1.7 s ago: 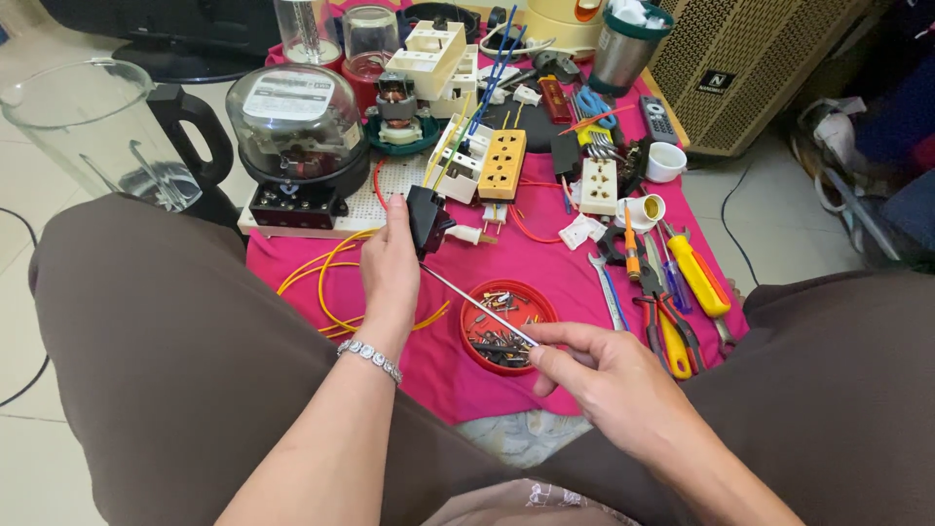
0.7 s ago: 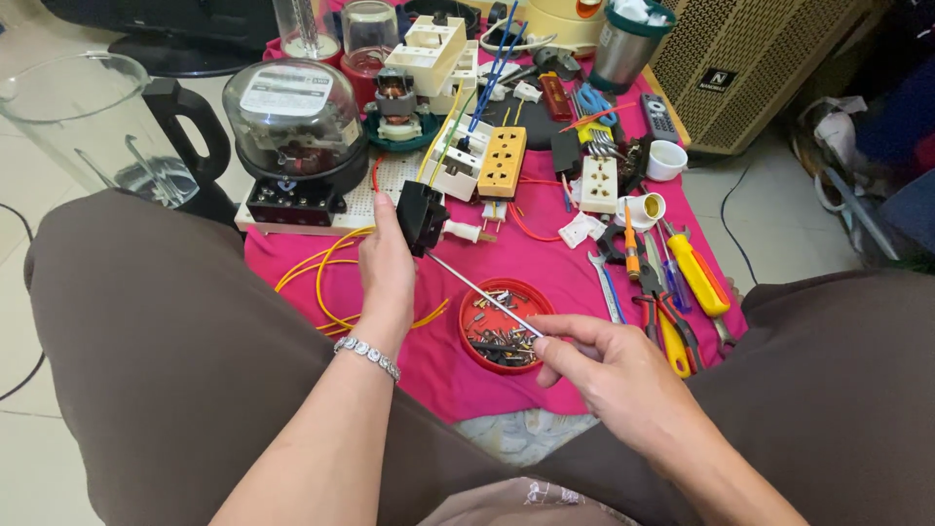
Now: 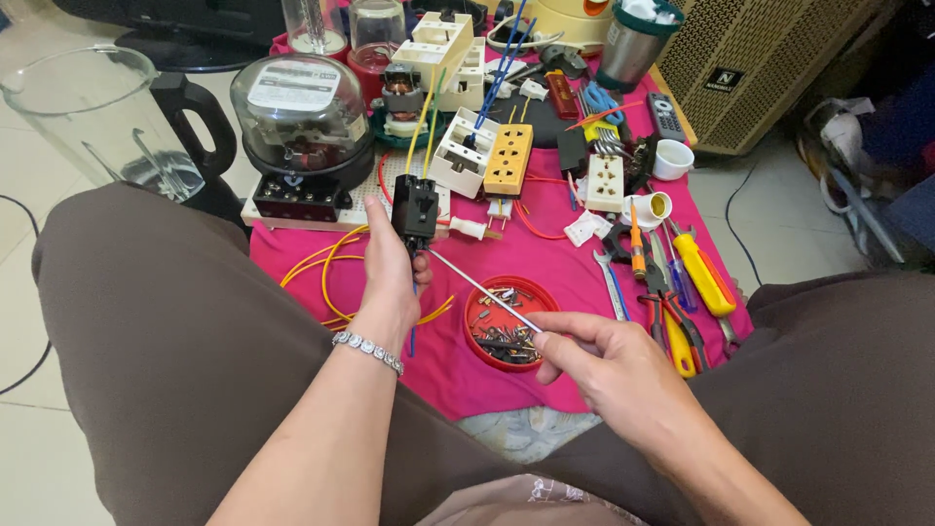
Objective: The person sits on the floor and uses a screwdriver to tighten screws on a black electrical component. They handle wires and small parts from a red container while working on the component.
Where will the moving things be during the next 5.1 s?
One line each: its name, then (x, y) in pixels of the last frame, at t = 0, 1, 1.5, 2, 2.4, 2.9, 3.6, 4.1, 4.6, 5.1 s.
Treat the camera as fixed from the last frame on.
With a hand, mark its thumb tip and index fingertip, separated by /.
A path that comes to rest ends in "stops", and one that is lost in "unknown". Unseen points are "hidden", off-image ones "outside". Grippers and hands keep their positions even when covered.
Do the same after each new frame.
black circuit breaker: (415, 212) (440, 205) (445, 204) (443, 198) (447, 206) (429, 195) (432, 197) (438, 201) (452, 209) (458, 212)
red-handled screwdriver: (535, 329) (549, 344) (541, 338) (539, 331) (534, 316) (532, 315) (539, 313) (546, 311) (535, 319) (522, 307)
short yellow-green wire: (432, 126) (479, 123) (493, 123) (492, 116) (498, 128) (465, 114) (469, 118) (477, 129) (503, 138) (507, 143)
left hand: (362, 198)/(424, 218) (400, 180)/(432, 229) (416, 181)/(446, 216) (411, 176)/(442, 218) (419, 181)/(444, 218) (396, 176)/(427, 212) (398, 175)/(430, 221) (413, 178)/(436, 212) (432, 184)/(450, 224) (437, 187)/(455, 224)
right hand: (546, 342)/(528, 328) (571, 331)/(537, 345) (562, 324)/(516, 325) (554, 320)/(515, 325) (543, 344)/(532, 308) (567, 316)/(544, 333) (546, 331)/(533, 319) (550, 341)/(538, 318) (546, 340)/(535, 339) (531, 328)/(525, 322)

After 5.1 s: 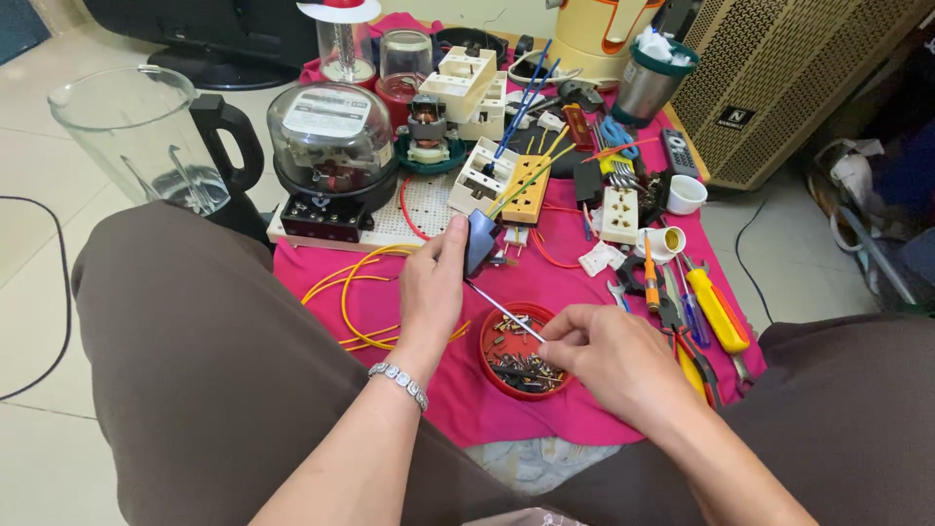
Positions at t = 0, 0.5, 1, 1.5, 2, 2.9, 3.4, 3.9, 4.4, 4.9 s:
black circuit breaker: (481, 243) (417, 224) (422, 230) (413, 237) (427, 248) (470, 256) (486, 260) (483, 244) (472, 233) (467, 230)
red-handled screwdriver: (541, 339) (551, 325) (514, 333) (677, 327) (667, 338) (555, 343) (553, 347) (554, 354) (559, 375) (547, 358)
short blue wire: hidden (433, 329) (447, 329) (629, 345) (663, 339) stops
short yellow-green wire: (532, 178) (421, 152) (400, 151) (405, 166) (429, 176) (511, 188) (540, 212) (551, 187) (536, 158) (528, 155)
left hand: (463, 219)/(475, 253) (376, 200)/(425, 233) (376, 218)/(440, 218) (375, 223)/(423, 246) (395, 239)/(433, 252) (454, 231)/(467, 273) (474, 236)/(473, 279) (459, 218)/(477, 263) (439, 209)/(477, 230) (433, 209)/(471, 231)
right hand: (550, 360)/(543, 353) (540, 348)/(533, 344) (470, 346)/(472, 345) (635, 344)/(648, 345) (657, 349)/(659, 329) (562, 351)/(547, 346) (563, 355)/(547, 359) (557, 370)/(557, 367) (549, 353)/(523, 372) (549, 356)/(528, 355)

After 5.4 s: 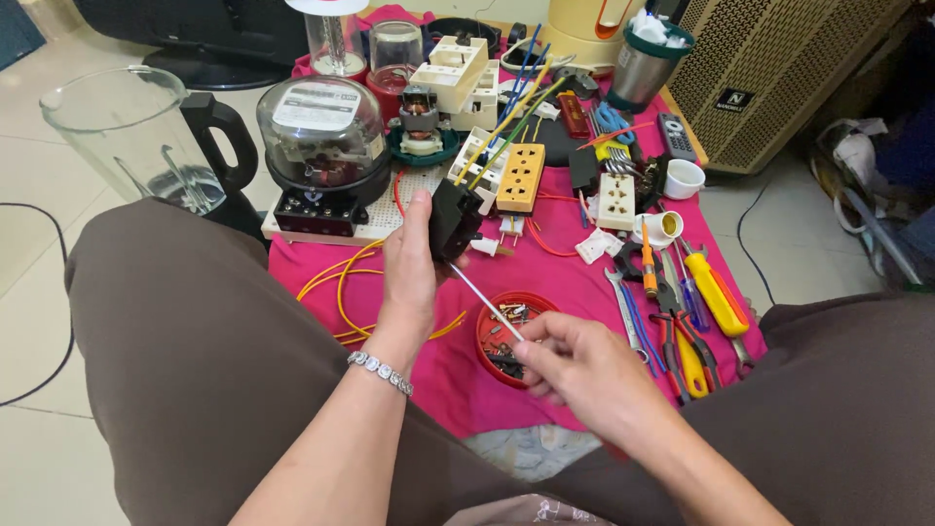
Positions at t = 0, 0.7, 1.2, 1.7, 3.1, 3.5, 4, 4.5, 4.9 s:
black circuit breaker: (453, 221) (453, 222) (396, 207) (410, 207) stops
red-handled screwdriver: (530, 351) (537, 382) (516, 327) (531, 333) (547, 330) (534, 335) stops
short yellow-green wire: (511, 136) (513, 142) (419, 123) (446, 117) stops
left hand: (416, 196)/(458, 218) (416, 198)/(456, 229) (355, 192)/(406, 221) (367, 192)/(406, 220) stops
right hand: (523, 351)/(514, 360) (512, 332)/(483, 356) (525, 354)/(504, 311) (555, 334)/(537, 340) (545, 353)/(548, 345) (557, 327)/(536, 369) (546, 346)/(537, 333) (538, 355)/(520, 327) (537, 355)/(520, 328)

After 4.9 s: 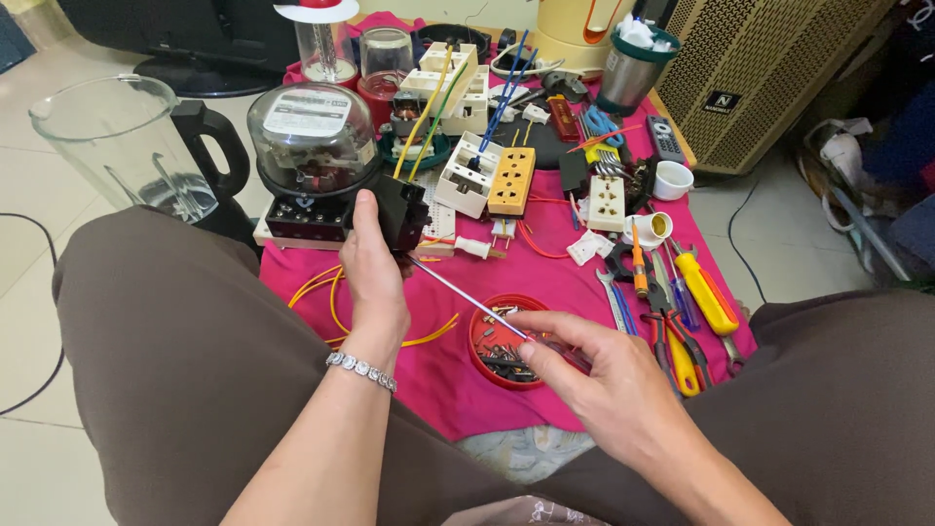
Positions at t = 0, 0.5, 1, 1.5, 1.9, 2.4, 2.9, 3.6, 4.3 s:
black circuit breaker: (399, 215) (399, 217) (402, 216) (402, 216) (391, 220) (422, 224) (467, 270) (475, 326) (514, 249)
red-handled screwdriver: (524, 336) (523, 339) (523, 336) (523, 343) (546, 327) (570, 314) (626, 297) (562, 316) (549, 302)
short yellow-green wire: (435, 124) (437, 126) (438, 127) (431, 131) (406, 142) (415, 145) (527, 211) (553, 396) (521, 349)
left hand: (357, 199)/(398, 226) (357, 200)/(399, 226) (357, 200)/(397, 227) (362, 201)/(403, 235) (356, 210)/(396, 232) (390, 209)/(432, 225) (463, 228)/(471, 257) (483, 251)/(493, 306) (492, 250)/(507, 250)
right hand: (530, 357)/(513, 330) (527, 353)/(508, 330) (536, 343)/(510, 327) (522, 361)/(510, 335) (541, 341)/(525, 323) (575, 322)/(563, 325) (596, 317)/(586, 303) (548, 343)/(538, 324) (517, 277)/(517, 280)

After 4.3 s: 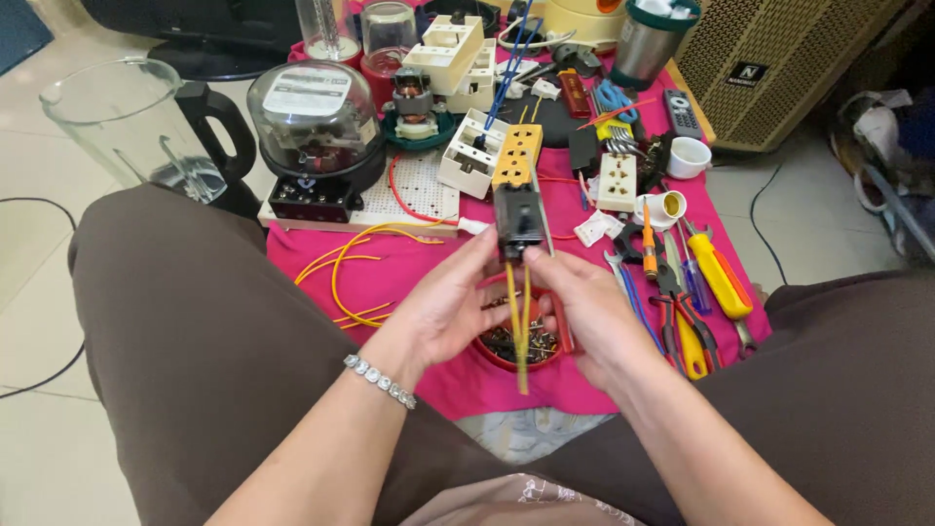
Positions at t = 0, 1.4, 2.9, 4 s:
black circuit breaker: (519, 222) (481, 216) (479, 226) (469, 222)
red-handled screwdriver: (554, 278) (577, 337) (571, 342) (568, 330)
left hand: (495, 223)/(512, 224) (449, 214)/(470, 230) (451, 221)/(469, 235) (445, 219)/(462, 233)
right hand: (521, 251)/(522, 254) (595, 351)/(565, 327) (566, 368)/(553, 315) (576, 353)/(550, 323)

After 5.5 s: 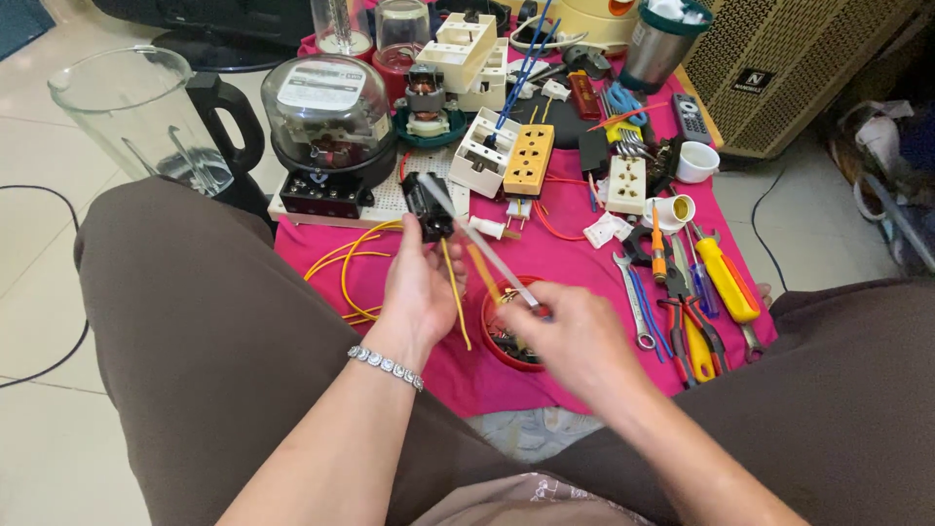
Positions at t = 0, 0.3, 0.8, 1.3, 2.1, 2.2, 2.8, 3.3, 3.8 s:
black circuit breaker: (428, 206) (430, 206) (433, 210) (450, 205) (475, 204) (480, 204) stops
red-handled screwdriver: (530, 300) (674, 291) (663, 289) (566, 313) (573, 308) (579, 320) (583, 331) (584, 336) (571, 338)
short yellow-green wire: (485, 278) (631, 274) (647, 308) hidden hidden hidden hidden hidden hidden
left hand: (402, 214)/(438, 230) (404, 205)/(428, 231) (407, 215)/(445, 218) (425, 209)/(455, 225) (455, 209)/(467, 219) (460, 210)/(471, 213) (463, 211)/(470, 210) stops
right hand: (510, 317)/(512, 320) (648, 299)/(655, 309) (646, 303)/(656, 277) (569, 338)/(556, 305) (591, 317)/(562, 300) (596, 313)/(559, 311) (577, 347)/(580, 340) (576, 354)/(574, 341) (573, 351)/(565, 336)

